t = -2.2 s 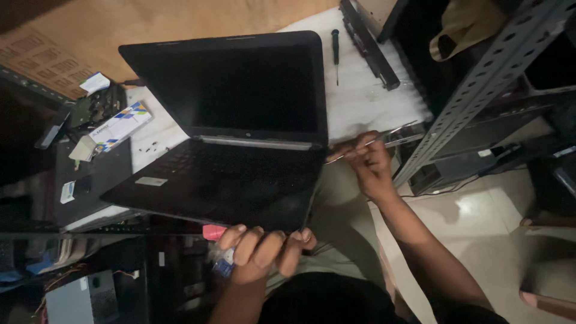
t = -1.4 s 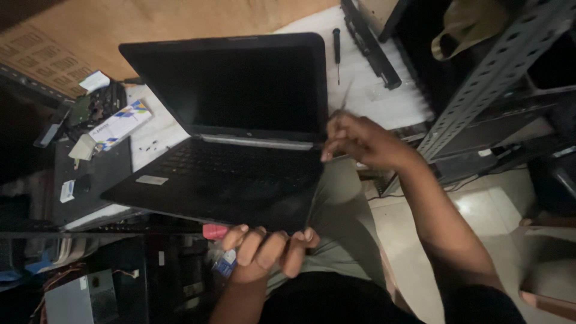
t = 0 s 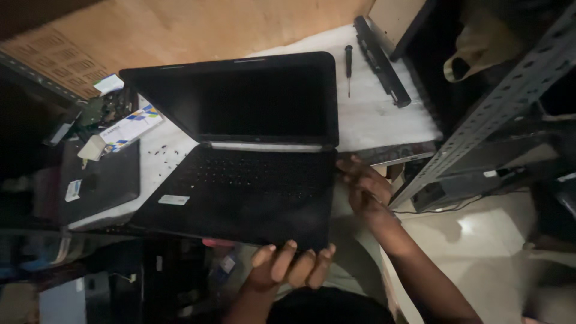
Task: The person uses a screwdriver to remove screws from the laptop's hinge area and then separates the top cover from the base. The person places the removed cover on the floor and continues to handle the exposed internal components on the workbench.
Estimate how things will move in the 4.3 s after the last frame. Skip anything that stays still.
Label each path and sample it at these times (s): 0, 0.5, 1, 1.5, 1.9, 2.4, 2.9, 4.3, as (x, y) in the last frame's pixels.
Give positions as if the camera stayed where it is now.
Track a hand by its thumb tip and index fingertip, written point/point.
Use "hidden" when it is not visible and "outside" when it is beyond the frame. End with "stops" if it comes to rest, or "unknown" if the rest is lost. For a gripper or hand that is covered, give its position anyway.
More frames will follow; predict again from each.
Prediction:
black open HP laptop: (252, 153) (247, 154) (258, 135) (272, 158) (267, 152) (268, 150) (267, 149) (264, 147)
thin metal pry tool: (371, 193) (380, 197) (373, 113) (384, 92) (372, 90) (369, 82) (369, 84) (371, 76)
left hand: (328, 249)/(318, 254) (332, 263)/(319, 258) (373, 199)/(365, 197) (380, 213)/(377, 207) (373, 202)/(376, 187) (367, 196)/(377, 178) (369, 202)/(373, 187) (378, 187)/(394, 161)
right hand: (377, 198)/(358, 185) (351, 165)/(347, 162) (362, 118)/(365, 115) (361, 108)/(366, 103) (350, 96)/(354, 93) (358, 104)/(349, 91) (355, 95)/(368, 77) (356, 91)/(366, 76)

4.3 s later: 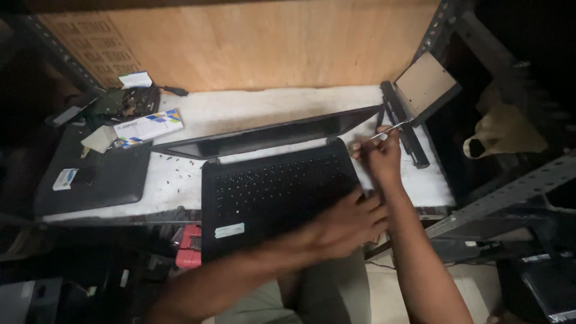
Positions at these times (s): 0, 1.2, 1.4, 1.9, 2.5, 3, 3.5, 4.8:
black open HP laptop: (277, 176) (278, 181) (279, 180) (279, 181) (278, 181) (278, 182) (280, 183) (282, 191)
thin metal pry tool: (382, 133) (377, 121) (378, 121) (375, 119) (373, 125) (366, 128) (364, 134) (369, 134)
left hand: (382, 238)/(401, 216) (364, 251)/(374, 230) (356, 254)/(376, 213) (316, 170)/(302, 148) (317, 161)/(311, 162) (314, 157)/(310, 150) (319, 157)/(311, 152) (322, 165)/(314, 158)
right hand: (365, 143)/(377, 132) (363, 129)/(375, 119) (363, 130)/(375, 118) (363, 128)/(375, 113) (363, 129)/(370, 120) (364, 131)/(362, 122) (362, 133)/(362, 119) (364, 126)/(361, 121)

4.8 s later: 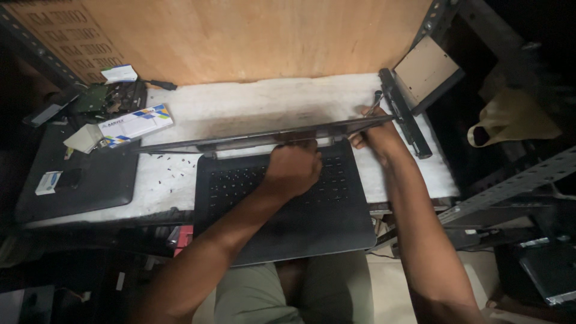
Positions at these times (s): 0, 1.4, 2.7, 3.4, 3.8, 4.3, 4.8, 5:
black open HP laptop: (279, 186) (278, 180) (279, 184) (280, 160) (279, 143) stops
thin metal pry tool: (367, 123) (369, 120) hidden (285, 93) (282, 37) (398, 87) (407, 123) (410, 136)
left hand: (320, 157)/(312, 150) (314, 149)/(309, 145) (315, 153)/(308, 156) (315, 155)/(313, 150) (317, 156)/(312, 150) (319, 159)/(314, 139) stops
right hand: (362, 116)/(358, 111) (359, 109)/(352, 118) (414, 101)/(420, 111) (289, 76)/(298, 74) (290, 42)/(292, 38) (385, 95)/(377, 103) (393, 126)/(376, 135) (409, 127)/(384, 131)

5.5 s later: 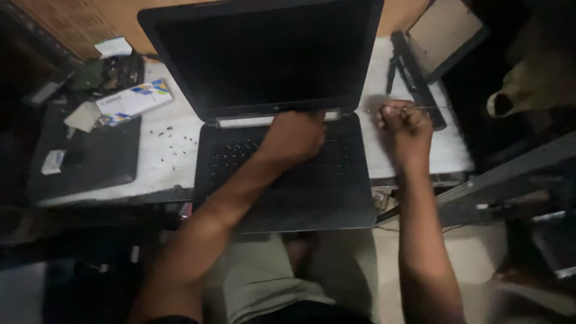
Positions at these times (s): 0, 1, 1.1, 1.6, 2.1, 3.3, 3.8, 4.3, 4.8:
thin metal pry tool: (414, 108) (404, 106) (394, 109) (396, 99) (401, 98) (386, 92) (376, 94) (382, 97) (385, 87)
left hand: (324, 130)/(317, 123) (323, 133)/(315, 122) (325, 133)/(317, 120) (325, 133)/(320, 113) (324, 130)/(317, 115) (324, 131)/(317, 113) (322, 132)/(316, 111) (323, 127)/(318, 106) (304, 128)/(294, 128)
right hand: (387, 107)/(385, 108) (385, 108)/(394, 109) (381, 108)/(391, 110) (386, 98)/(391, 96) (385, 100)/(392, 93) (377, 99)/(384, 87) (371, 99)/(369, 85) (371, 98)/(374, 83) (368, 101)/(375, 85)

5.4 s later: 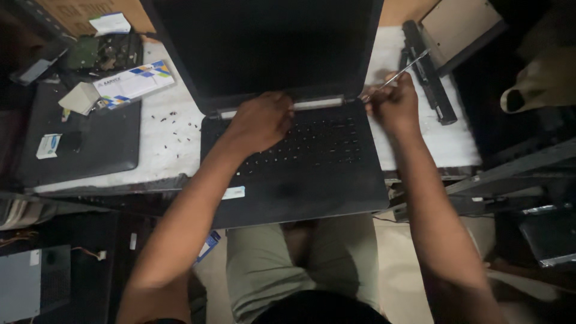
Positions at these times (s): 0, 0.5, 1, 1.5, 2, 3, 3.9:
black open HP laptop: (281, 108) (278, 106) (263, 104) (260, 106) (269, 109) (267, 107) (262, 99)
thin metal pry tool: (396, 76) (391, 74) (380, 74) (377, 78) (389, 81) (386, 79) (378, 85)
left hand: (291, 115)/(286, 112) (365, 128)/(344, 108) (358, 122)/(333, 96) (351, 125)/(331, 100) (323, 122)/(333, 105) (321, 121)/(333, 103) (348, 106)/(333, 86)
right hand: (376, 90)/(384, 75) (370, 94)/(376, 73) (354, 93)/(367, 76) (355, 95)/(367, 77) (371, 92)/(380, 75) (364, 97)/(372, 75) (375, 71)/(379, 73)

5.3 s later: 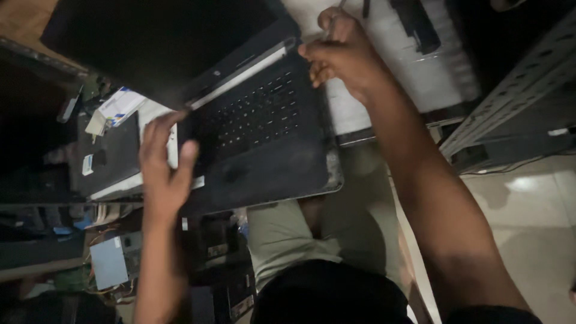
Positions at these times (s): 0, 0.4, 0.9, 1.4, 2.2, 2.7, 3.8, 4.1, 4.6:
black open HP laptop: (225, 90) (256, 86) (262, 78) (252, 71) (235, 64) (253, 74) (259, 80) (258, 94) (257, 117)
thin metal pry tool: (331, 23) (355, 4) outside outside outside outside outside (392, 7) (392, 30)
left hand: (193, 141)/(183, 117) (226, 209)/(184, 180) (239, 201)/(204, 170) (217, 191)/(194, 163) (195, 177)/(181, 156) (204, 185)/(183, 161) (179, 162)/(165, 151) (167, 183)/(158, 169) (145, 192)/(137, 186)
right hand: (306, 50)/(321, 25) (346, 41)/(351, 16) (359, 22)/(376, 3) outside outside (350, 13)/outside (373, 20)/(382, 25) (374, 38)/(384, 45) (378, 64)/(377, 67)

